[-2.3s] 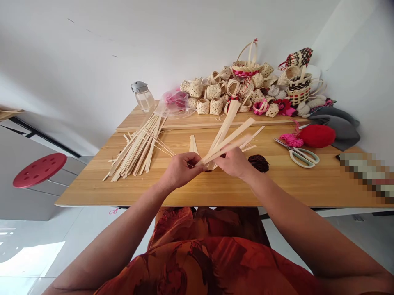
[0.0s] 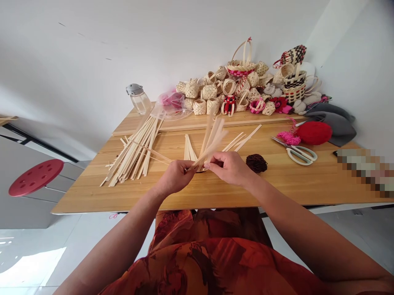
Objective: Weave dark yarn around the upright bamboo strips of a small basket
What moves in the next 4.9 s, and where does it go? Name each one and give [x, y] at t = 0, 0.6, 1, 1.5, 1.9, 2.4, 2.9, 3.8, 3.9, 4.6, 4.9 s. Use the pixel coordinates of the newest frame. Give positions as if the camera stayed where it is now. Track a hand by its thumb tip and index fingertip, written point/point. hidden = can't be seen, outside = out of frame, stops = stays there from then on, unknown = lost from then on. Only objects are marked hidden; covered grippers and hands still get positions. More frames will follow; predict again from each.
unfinished bamboo basket with long strips: [200, 166] [189, 165] [180, 162] [172, 162] [183, 163] [185, 163] [187, 166] [192, 170] [193, 171] [196, 173] [191, 171]
left hand: [196, 170]/[201, 175] [188, 177]/[204, 179] [184, 176]/[197, 173] [179, 173]/[192, 167] [183, 169]/[194, 166] [183, 164]/[188, 162] [184, 165]/[192, 162] [190, 170]/[191, 172] [190, 171]/[191, 173] [192, 173]/[194, 174] [186, 169]/[186, 172]
right hand: [206, 165]/[211, 170] [232, 170]/[231, 174] [241, 164]/[240, 166] [241, 159]/[236, 154] [235, 153]/[235, 156] [238, 155]/[238, 156] [197, 169]/[203, 165] [200, 173]/[199, 174] [201, 173]/[199, 174] [205, 176]/[201, 176] [207, 174]/[205, 173]

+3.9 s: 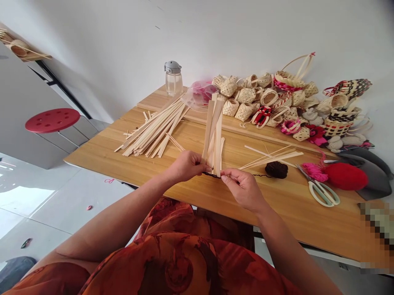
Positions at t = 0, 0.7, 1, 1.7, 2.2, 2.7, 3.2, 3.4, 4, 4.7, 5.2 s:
unfinished bamboo basket with long strips: [212, 170] [214, 174] [212, 170] [212, 169] [215, 170] [217, 170] [221, 167] [224, 167] [225, 173] [230, 174] [230, 174]
left hand: [210, 169]/[209, 172] [211, 173]/[211, 174] [207, 167]/[204, 168] [206, 164]/[204, 165] [193, 155]/[191, 164] [212, 167]/[209, 171] [218, 162]/[212, 165] [220, 163]/[214, 166] [221, 169]/[217, 170] [226, 172]/[226, 170] [225, 171]/[218, 173]
right hand: [222, 176]/[217, 176] [224, 180]/[218, 179] [229, 180]/[226, 177] [230, 176]/[230, 171] [227, 171]/[222, 170] [220, 171]/[221, 177] [229, 182]/[235, 182] [220, 198]/[221, 199] [231, 187]/[231, 186] [236, 176]/[237, 184] [236, 172]/[237, 180]

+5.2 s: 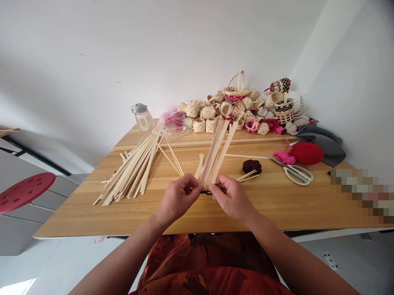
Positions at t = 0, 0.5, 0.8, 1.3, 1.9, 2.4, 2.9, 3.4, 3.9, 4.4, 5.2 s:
unfinished bamboo basket with long strips: [206, 188] [203, 190] [207, 192] [206, 192] [205, 193] [202, 193] [199, 189] [198, 188] [198, 191] [194, 191] [168, 176]
left hand: [201, 186]/[196, 190] [200, 191]/[201, 190] [204, 196]/[205, 193] [205, 198]/[206, 201] [206, 200]/[209, 190] [207, 199]/[207, 191] [198, 191]/[199, 192] [199, 190]/[199, 192] [200, 197]/[203, 194] [196, 201]/[209, 187] [174, 187]/[187, 173]
right hand: [209, 184]/[213, 190] [206, 186]/[217, 197] [208, 187]/[217, 197] [207, 188]/[212, 199] [210, 177]/[215, 198] [205, 182]/[210, 199] [207, 187]/[207, 197] [204, 189]/[209, 195] [207, 192]/[208, 197] [208, 199]/[203, 190] [223, 195]/[222, 198]

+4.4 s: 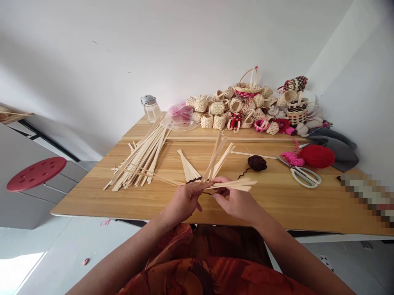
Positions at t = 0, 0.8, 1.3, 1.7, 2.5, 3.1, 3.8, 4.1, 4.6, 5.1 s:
unfinished bamboo basket with long strips: [200, 185] [175, 169] [182, 174] [194, 174] [198, 180] [202, 185] [209, 186] stops
left hand: [201, 195]/[215, 183] [181, 180]/[193, 168] [183, 186]/[199, 176] [192, 176]/[196, 176] [188, 177]/[191, 169] [198, 189]/[200, 190] [202, 193]/[204, 194] [200, 207]/[204, 200] [200, 206]/[202, 201] [198, 200]/[202, 198]
right hand: [214, 194]/[209, 185] [230, 191]/[228, 194] [236, 172]/[239, 176] [237, 177]/[241, 182] [210, 181]/[212, 183] [207, 188]/[206, 189] [216, 200]/[208, 194] [211, 203]/[208, 200] [215, 203]/[206, 200] [214, 199]/[205, 197]

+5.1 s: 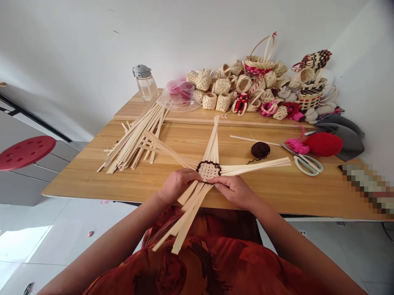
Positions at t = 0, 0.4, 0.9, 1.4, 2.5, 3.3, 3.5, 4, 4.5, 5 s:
unfinished bamboo basket with long strips: [209, 171] [210, 171] [209, 170] [211, 169] [220, 158] [223, 159] [223, 159] [225, 159] [223, 159] [222, 161]
left hand: [200, 185]/[203, 183] [206, 191]/[209, 188] [205, 176]/[205, 179] [204, 175]/[204, 178] [194, 152]/[202, 146] [209, 155]/[220, 147] [210, 154]/[219, 148] [219, 155]/[217, 155] [215, 152]/[212, 157] [220, 158]/[221, 158]
right hand: [215, 185]/[206, 182] [217, 186]/[208, 182] [222, 182]/[219, 183] [223, 181]/[221, 184] [235, 154]/[235, 162] [237, 151]/[237, 158] [235, 151]/[237, 158] [231, 151]/[232, 160] [230, 155]/[232, 164] [227, 157]/[228, 165]

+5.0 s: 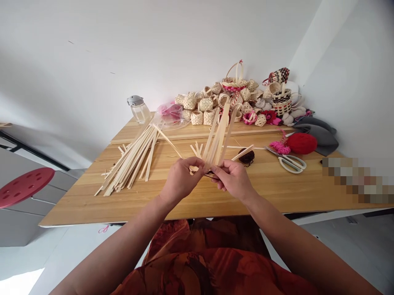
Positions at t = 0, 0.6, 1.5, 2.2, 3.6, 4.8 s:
unfinished bamboo basket with long strips: [207, 170] [206, 170] [208, 171] [188, 160] [196, 173] [196, 181]
left hand: [205, 167]/[206, 167] [204, 168]/[205, 165] [209, 172]/[213, 167] [189, 171]/[208, 161] [193, 186]/[205, 183] [191, 192]/[197, 190]
right hand: [210, 165]/[213, 172] [207, 166]/[208, 171] [210, 169]/[212, 173] [214, 175]/[211, 171] [229, 172]/[227, 170] [206, 191]/[200, 192]

